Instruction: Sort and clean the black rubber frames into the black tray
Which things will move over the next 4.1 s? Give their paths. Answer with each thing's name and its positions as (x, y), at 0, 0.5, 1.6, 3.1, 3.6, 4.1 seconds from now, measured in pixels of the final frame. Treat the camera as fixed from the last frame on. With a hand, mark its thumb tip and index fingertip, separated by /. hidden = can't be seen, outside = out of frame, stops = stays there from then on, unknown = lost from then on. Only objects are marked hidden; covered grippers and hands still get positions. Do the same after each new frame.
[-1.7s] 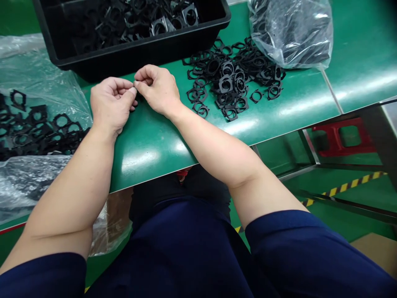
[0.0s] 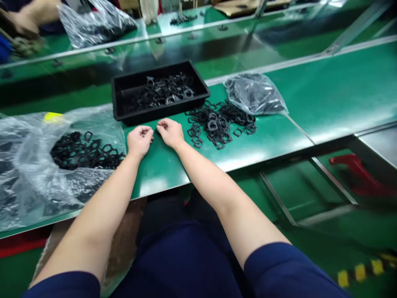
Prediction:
bunch of black rubber frames: (87, 152) (87, 152) (99, 152) (96, 152) (100, 149) (118, 142)
left hand: (152, 130)/(151, 129) (150, 130)/(151, 129) (106, 139)/(94, 134) (61, 147)/(36, 151) (68, 146)/(54, 147) (106, 141)/(99, 133)

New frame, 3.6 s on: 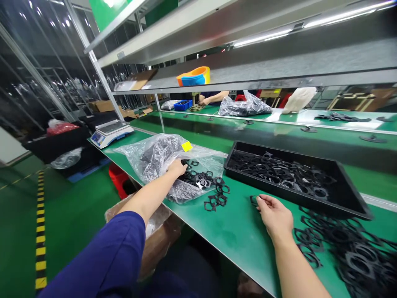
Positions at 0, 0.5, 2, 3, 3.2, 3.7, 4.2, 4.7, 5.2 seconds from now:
black rubber ring: hidden (255, 201) (261, 195) stops
bunch of black rubber frames: (197, 176) (214, 183) (210, 180) stops
left hand: (188, 164)/(181, 159) (209, 177)/(209, 170) (258, 195)/(260, 187) (256, 198)/(258, 190) (259, 202)/(260, 192) (261, 204)/(263, 194) (260, 203)/(262, 192) (258, 190)/(256, 191) (257, 189)/(254, 192)

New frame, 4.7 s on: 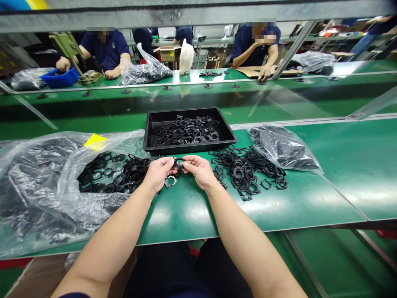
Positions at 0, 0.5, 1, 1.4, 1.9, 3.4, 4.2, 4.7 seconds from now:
right hand: (183, 164)/(183, 159) (182, 164)/(182, 160) (181, 165)/(181, 160) (182, 163)/(183, 159) (182, 164)/(183, 158) (185, 162)/(184, 162) (182, 164)/(181, 163) (179, 168)/(177, 168)

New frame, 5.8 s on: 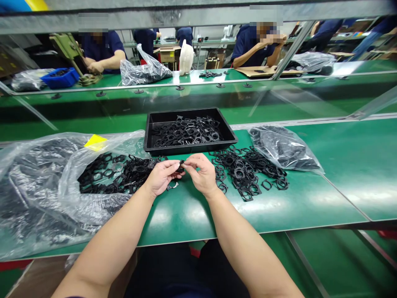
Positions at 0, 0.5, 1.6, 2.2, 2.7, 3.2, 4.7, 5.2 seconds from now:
black square rubber frame: (180, 169) (181, 170) (182, 167) (181, 159) (181, 161) (181, 164) stops

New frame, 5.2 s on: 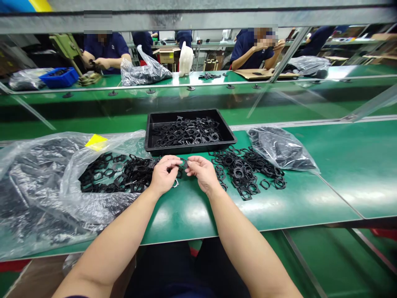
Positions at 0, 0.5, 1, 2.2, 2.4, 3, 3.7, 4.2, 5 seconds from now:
black square rubber frame: hidden hidden hidden hidden hidden hidden (170, 160) (173, 164) (178, 166)
left hand: (179, 167)/(182, 162) (177, 162)/(173, 154) (177, 167)/(178, 157) (177, 168)/(178, 162) (182, 179)/(185, 171) (167, 156)/(171, 153) (176, 161)/(172, 151) (181, 168)/(178, 157) (184, 171)/(183, 160)
right hand: (188, 160)/(189, 160) (184, 163)/(184, 162) (182, 167)/(182, 163) (189, 159)/(188, 157) (187, 165)/(185, 165) (209, 163)/(204, 160) (207, 161)/(208, 156) stops

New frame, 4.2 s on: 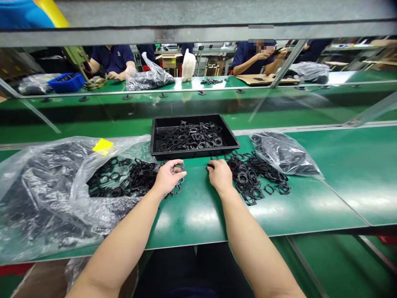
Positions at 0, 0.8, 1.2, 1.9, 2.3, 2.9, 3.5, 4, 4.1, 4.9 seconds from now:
black rubber ring: (210, 166) (209, 168) (207, 165) (194, 168) (194, 170) (191, 170) stops
left hand: (186, 173)/(183, 162) (189, 175)/(188, 165) (189, 176)/(188, 165) (190, 176)/(188, 165) (190, 176)/(185, 163) (190, 176)/(187, 165) (191, 179)/(191, 168) (192, 178)/(190, 167) (191, 177)/(190, 166) (184, 167)/(183, 166)
right hand: (209, 166)/(208, 163) (209, 167)/(210, 162) (211, 158)/(209, 158) (192, 171)/(193, 164) (193, 169)/(195, 166) (192, 172)/(192, 164) stops

